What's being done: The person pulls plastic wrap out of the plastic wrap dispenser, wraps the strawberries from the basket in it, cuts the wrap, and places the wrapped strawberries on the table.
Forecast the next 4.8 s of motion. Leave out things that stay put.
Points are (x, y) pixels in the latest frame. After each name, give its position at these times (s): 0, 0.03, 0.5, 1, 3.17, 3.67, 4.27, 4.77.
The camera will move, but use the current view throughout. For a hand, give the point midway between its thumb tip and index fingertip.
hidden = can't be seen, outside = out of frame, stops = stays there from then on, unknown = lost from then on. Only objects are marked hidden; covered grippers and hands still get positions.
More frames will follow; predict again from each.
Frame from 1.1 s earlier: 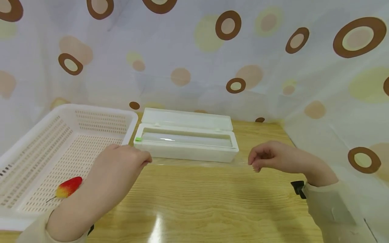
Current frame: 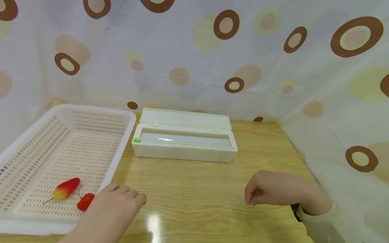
red and yellow pepper-shaped fruit: (66, 188) (66, 188) (66, 188) (66, 188) hidden hidden (79, 150) (94, 137)
clear plastic wrap: (190, 172) (190, 172) (188, 177) (186, 180) (185, 177) stops
left hand: (141, 206) (141, 207) (149, 216) (152, 215) unknown
right hand: (251, 202) (250, 203) (238, 212) (234, 212) stops

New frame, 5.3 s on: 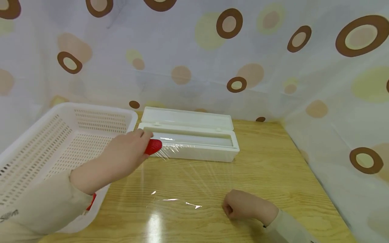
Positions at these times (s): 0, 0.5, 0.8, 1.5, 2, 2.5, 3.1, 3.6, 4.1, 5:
red and yellow pepper-shaped fruit: (149, 147) (193, 164) (195, 171) (188, 181) stops
clear plastic wrap: (187, 178) (194, 180) (194, 183) (194, 177) (193, 172) (191, 169) (191, 168) stops
left hand: (155, 147) (193, 163) (194, 167) (192, 177) (192, 177) (201, 181) (193, 177) (194, 178) (194, 176) (192, 171)
right hand: (235, 212) (236, 212) (235, 212) (234, 212) (230, 190) (228, 178) stops

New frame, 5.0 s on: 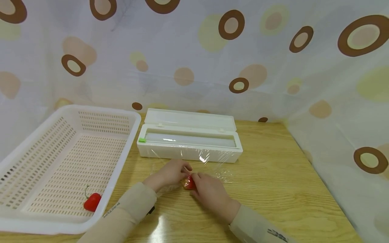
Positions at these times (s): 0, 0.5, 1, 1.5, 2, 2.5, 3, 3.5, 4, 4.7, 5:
red and yellow pepper-shaped fruit: (191, 182) (190, 181) (191, 181) (190, 180) (191, 180) (190, 180) (191, 179) (191, 179) (191, 178) (190, 171) (191, 169)
clear plastic wrap: (195, 167) (193, 166) (191, 167) (189, 168) (189, 168) (189, 168) (188, 167) (188, 166) (189, 165) (189, 161) (189, 160)
left hand: (195, 171) (187, 169) unknown
right hand: (197, 183) (197, 182) (198, 181) (198, 181) (198, 182) (198, 182) (198, 182) (197, 181) (197, 179) (198, 171) (199, 167)

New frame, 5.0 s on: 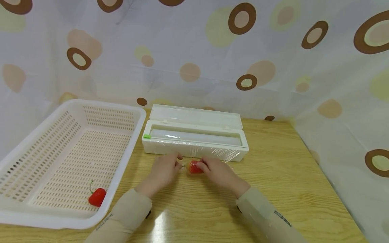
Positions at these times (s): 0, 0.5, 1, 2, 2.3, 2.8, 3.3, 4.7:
red and yellow pepper-shaped fruit: (196, 167) (196, 165) (197, 163) (196, 158) (197, 158) (198, 158) (197, 158) (195, 159)

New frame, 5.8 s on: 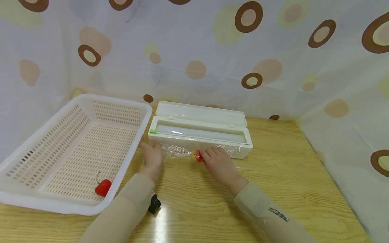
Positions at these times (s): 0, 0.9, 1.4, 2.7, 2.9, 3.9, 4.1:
clear plastic wrap: (194, 153) (185, 153) stops
green slide cutter: (153, 132) (153, 132) (153, 132) (168, 133) (170, 133) (200, 137) (201, 137)
right hand: (206, 154) (199, 147) (162, 134) (175, 135) (178, 135) (206, 139) (208, 139)

